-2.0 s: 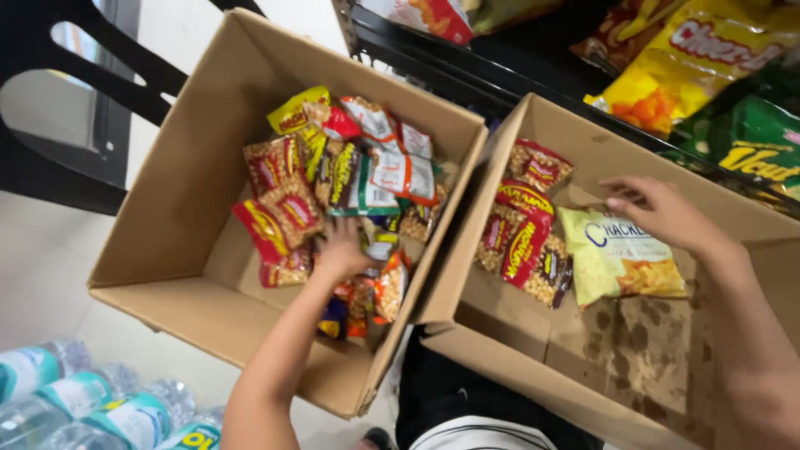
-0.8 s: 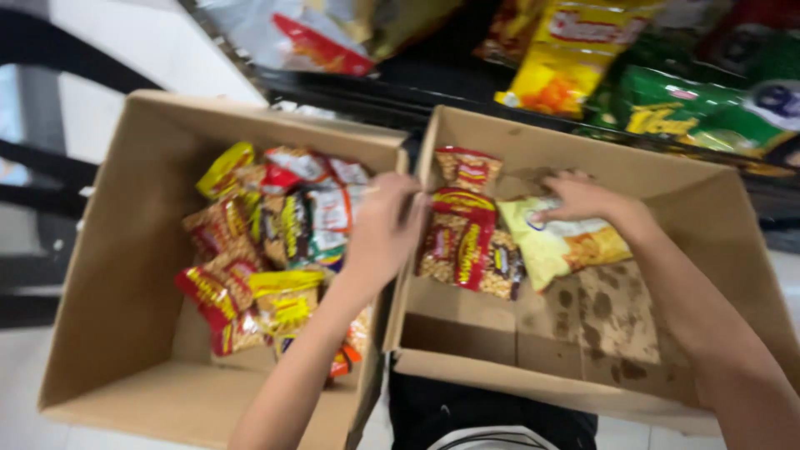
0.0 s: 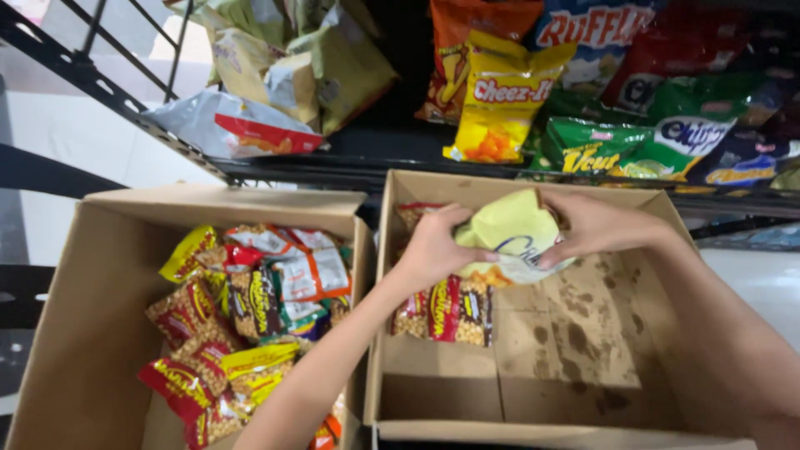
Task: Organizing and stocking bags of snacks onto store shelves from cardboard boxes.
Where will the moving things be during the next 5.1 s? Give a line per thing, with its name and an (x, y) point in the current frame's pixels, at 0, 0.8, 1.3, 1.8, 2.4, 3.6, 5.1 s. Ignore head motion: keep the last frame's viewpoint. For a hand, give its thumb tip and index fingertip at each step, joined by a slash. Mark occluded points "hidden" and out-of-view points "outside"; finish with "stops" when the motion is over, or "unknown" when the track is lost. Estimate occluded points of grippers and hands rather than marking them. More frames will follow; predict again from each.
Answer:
white Clover Chips bag: (235, 126) (194, 145) (274, 177) (392, 153) (544, 139) (518, 144) (500, 129)
left hand: (494, 264)/(480, 226) (265, 212)/(258, 201) (219, 205)/(211, 174) (341, 154)/(338, 133) (530, 131)/(523, 90) (486, 175)/(497, 145) (462, 31)/(464, 23)
right hand: (536, 255)/(518, 203) (240, 172)/(232, 97) (356, 154)/(342, 154) (480, 148)/(453, 145) (549, 165)/(585, 113) (534, 163)/(573, 133) (592, 186)/(593, 163)

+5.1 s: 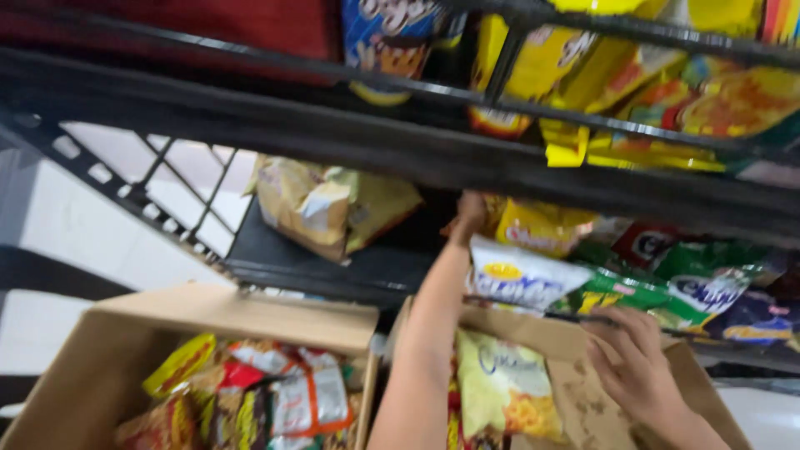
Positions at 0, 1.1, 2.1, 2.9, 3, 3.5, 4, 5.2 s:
pale yellow Cracklings bag: (379, 206) (379, 206) (329, 167) (386, 230) (381, 224) (321, 209) (325, 179) (254, 207)
left hand: (462, 159)/(463, 150) (412, 159)/(412, 157) (192, 379)/(165, 371) (269, 234)/(263, 221) (286, 228)/(274, 210) (269, 239)/(274, 222) (260, 240)/(257, 218) (211, 237)/(218, 219)
right hand: (588, 343)/(588, 323) (641, 342)/(660, 308) (346, 173)/(333, 148) (384, 229)/(364, 197) (380, 222)/(358, 192) (408, 176)/(396, 152) (381, 202)/(376, 201) (285, 121)/(280, 94)

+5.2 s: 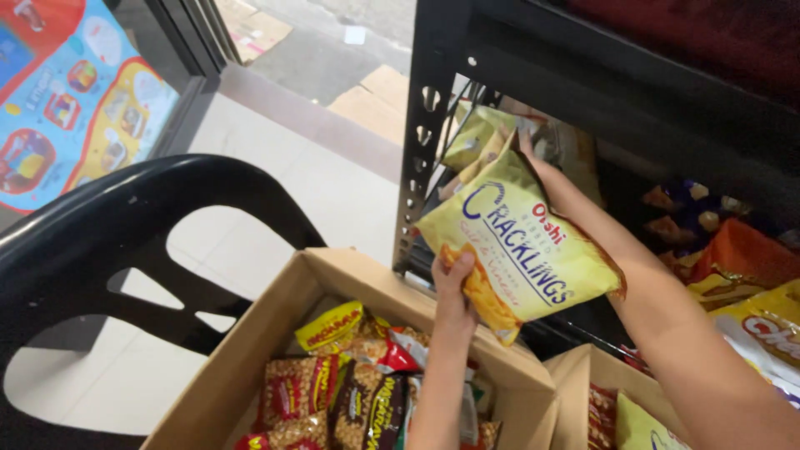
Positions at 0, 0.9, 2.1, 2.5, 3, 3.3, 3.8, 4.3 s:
pale yellow Cracklings bag: (519, 244) (470, 230) hidden outside outside outside stops
tan and brown snack bag: hidden (558, 222) outside outside outside outside stops
pale yellow Cracklings bag: (481, 140) (512, 197) (574, 448) outside outside outside stops
left hand: (470, 257)/(464, 237) (425, 240)/(446, 221) unknown
right hand: (495, 148)/(501, 121) (544, 189)/(549, 176) outside outside outside outside outside outside

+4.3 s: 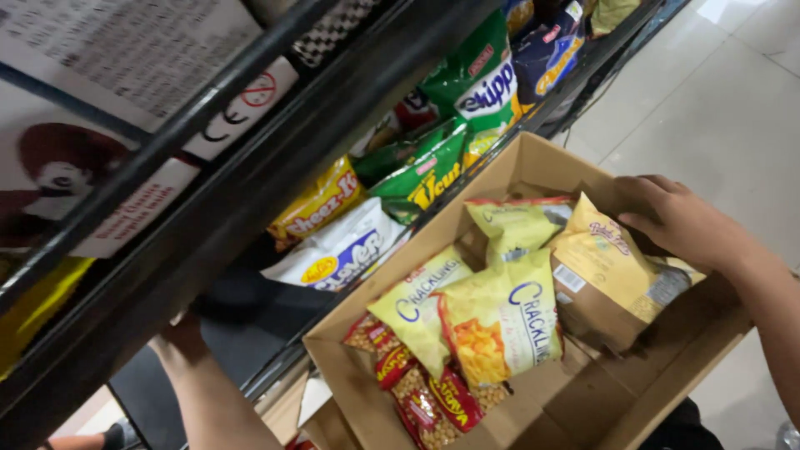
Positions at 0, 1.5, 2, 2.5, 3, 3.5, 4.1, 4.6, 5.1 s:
pale yellow Cracklings bag: hidden (511, 308) (528, 292) (508, 292) (473, 281) (450, 270) (437, 239) (434, 255) (413, 236)
left hand: (121, 286)/(126, 256) (458, 317)/(457, 291) (480, 346)/(454, 294) (403, 321)/(416, 334) (396, 300)/(422, 292) (373, 309)/(389, 310) (387, 304)/(411, 302) (381, 329)/(373, 311) (362, 310)/(379, 310)
right hand: (624, 218)/(622, 183) (579, 231)/(573, 197) (587, 216)/(588, 229) (607, 204)/(613, 226) (585, 188)/(555, 201) (540, 224)/(548, 223) (536, 218)/(531, 225) (547, 236)/(574, 228) (528, 243)/(545, 238)

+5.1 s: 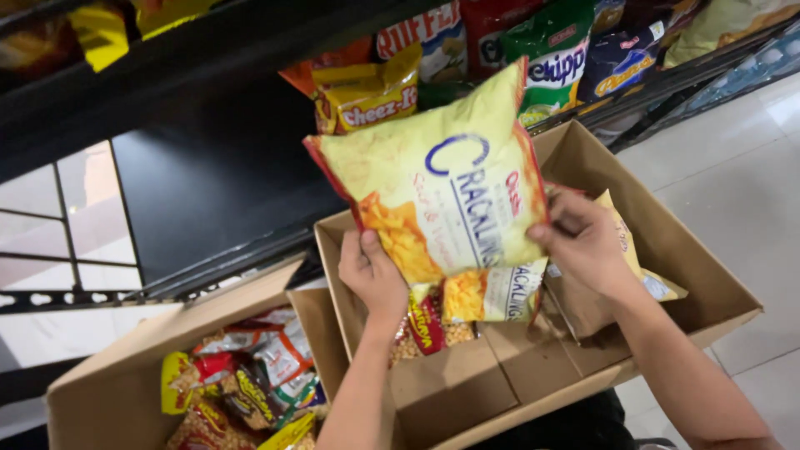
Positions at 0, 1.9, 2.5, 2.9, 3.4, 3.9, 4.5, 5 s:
pale yellow Cracklings bag: (494, 292) (494, 292) (494, 292) (494, 292) (494, 292) (504, 255) (502, 256) (532, 218)
pale yellow Cracklings bag: (435, 188) hidden (260, 107) (273, 105) hidden hidden hidden hidden
left hand: (367, 230)/(379, 239) (232, 279)/(232, 275) (228, 278)/(228, 274) (233, 269)/(229, 265) (366, 239)/(363, 223) (461, 223)/(460, 223) (431, 228)/(425, 231) (433, 210)/(450, 197)
right hand: (532, 230)/(548, 230) (276, 106)/(271, 105) (263, 125)/(262, 123) (298, 109)/(274, 93) (483, 202)/(479, 180) (549, 215)/(542, 193) (574, 192)/(569, 209) (611, 152)/(593, 161)

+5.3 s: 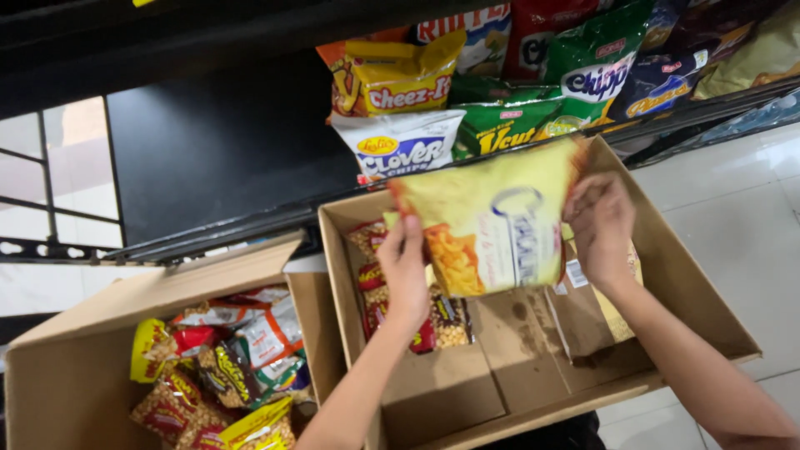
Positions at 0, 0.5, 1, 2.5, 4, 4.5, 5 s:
pale yellow Cracklings bag: (490, 222) (484, 232) (478, 242) (473, 228) (257, 158) (272, 90) (280, 51)
left hand: (414, 221)/(433, 223) (396, 234)/(404, 241) (403, 242)/(408, 247) (393, 229)/(405, 243) (192, 244)/(206, 248) (262, 265)/(254, 262) (267, 267)/(256, 263)
right hand: (585, 197)/(577, 203) (575, 211)/(571, 217) (562, 210)/(556, 214) (560, 195)/(554, 199) (346, 67)/(336, 74) unknown

